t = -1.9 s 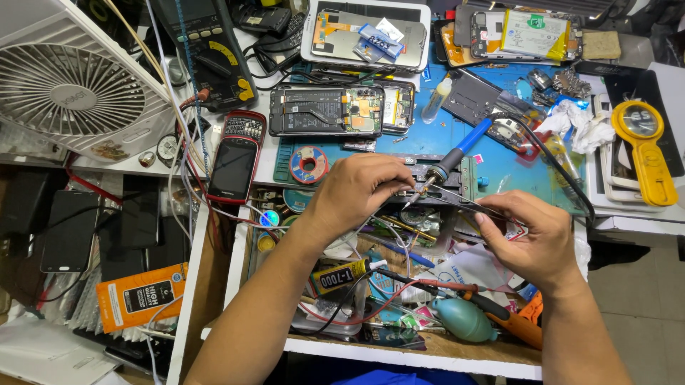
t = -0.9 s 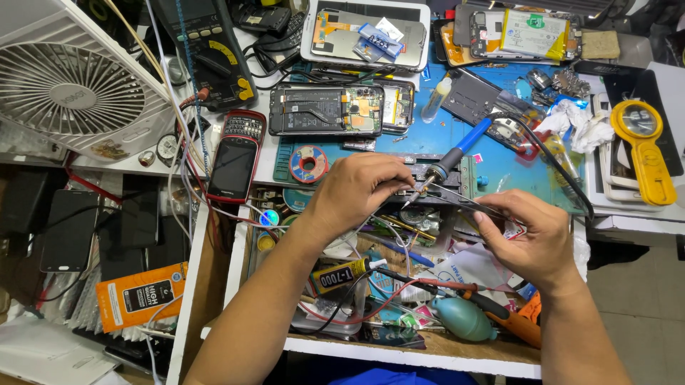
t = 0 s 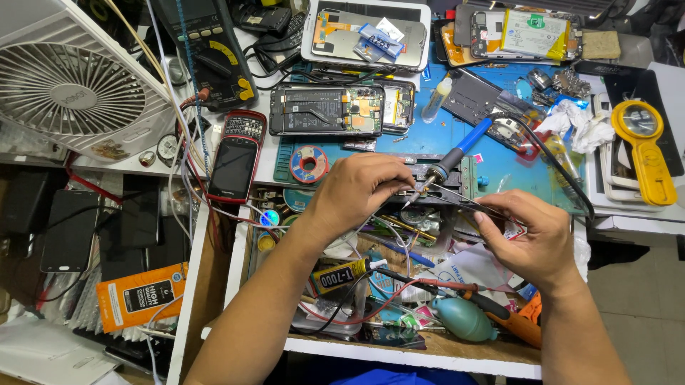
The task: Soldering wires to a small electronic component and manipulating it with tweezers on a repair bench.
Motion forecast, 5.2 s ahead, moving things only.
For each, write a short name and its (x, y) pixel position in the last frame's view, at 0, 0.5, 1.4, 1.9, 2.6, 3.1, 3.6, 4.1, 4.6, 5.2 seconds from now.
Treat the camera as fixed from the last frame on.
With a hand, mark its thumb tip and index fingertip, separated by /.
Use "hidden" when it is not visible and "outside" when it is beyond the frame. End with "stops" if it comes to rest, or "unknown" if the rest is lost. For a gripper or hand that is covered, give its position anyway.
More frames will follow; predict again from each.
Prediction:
metal tweezers: (471, 204) (483, 194) (526, 174) (553, 155) (529, 165) (491, 111) (480, 115) stops
small electronic component: (418, 186) (421, 179) (429, 175) (429, 175) (427, 179) (417, 163) stops
left hand: (406, 186)/(409, 183) (407, 178)/(411, 173) (412, 180)/(419, 172) (414, 179)/(419, 171) (414, 183)/(415, 175) (403, 164)/(405, 161) stops
right hand: (478, 214)/(479, 205) (492, 206)/(493, 195) (524, 198)/(537, 171) (536, 198)/(534, 174) (526, 195)/(545, 162) (500, 131)/(504, 121) (488, 128)/(489, 120) stops

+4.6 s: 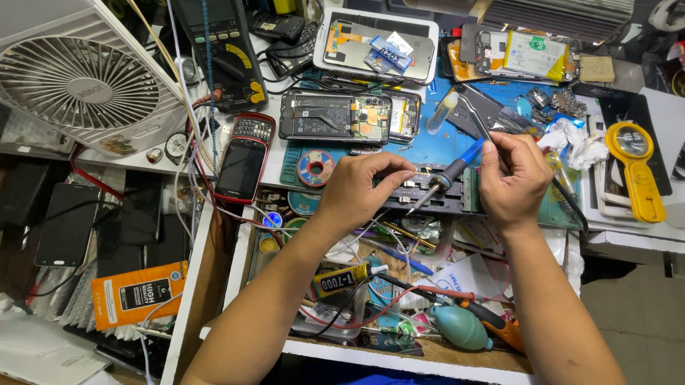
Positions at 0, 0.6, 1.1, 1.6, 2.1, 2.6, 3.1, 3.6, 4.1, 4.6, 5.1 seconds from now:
metal tweezers: (483, 128) (485, 127) (513, 163) (475, 206) (468, 207) stops
left hand: (409, 171)/(412, 169) (410, 172)/(413, 170) (415, 182)/(417, 176) stops
right hand: (491, 139)/(490, 134) (494, 138)/(492, 133) (525, 180)/(525, 171) (489, 219)/(488, 209) (483, 217)/(481, 211) stops

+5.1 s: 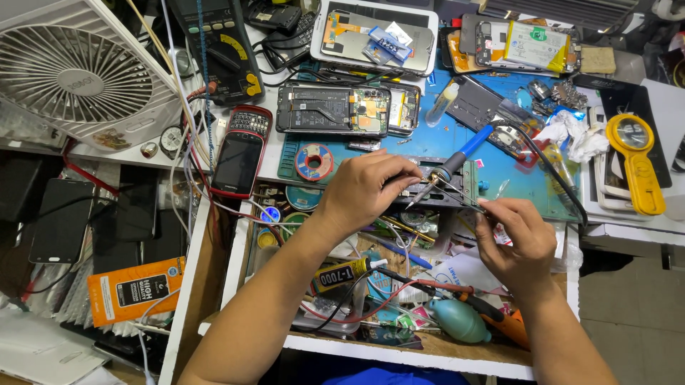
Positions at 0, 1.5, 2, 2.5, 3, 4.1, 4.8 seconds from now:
metal tweezers: (468, 201) (465, 208) (460, 210) stops
small electronic component: (427, 179) (418, 193) stops
left hand: (417, 178)/(417, 175) (406, 189)/(410, 186) stops
right hand: (480, 210)/(481, 203) (481, 217)/(481, 207) (475, 222)/(477, 212) stops

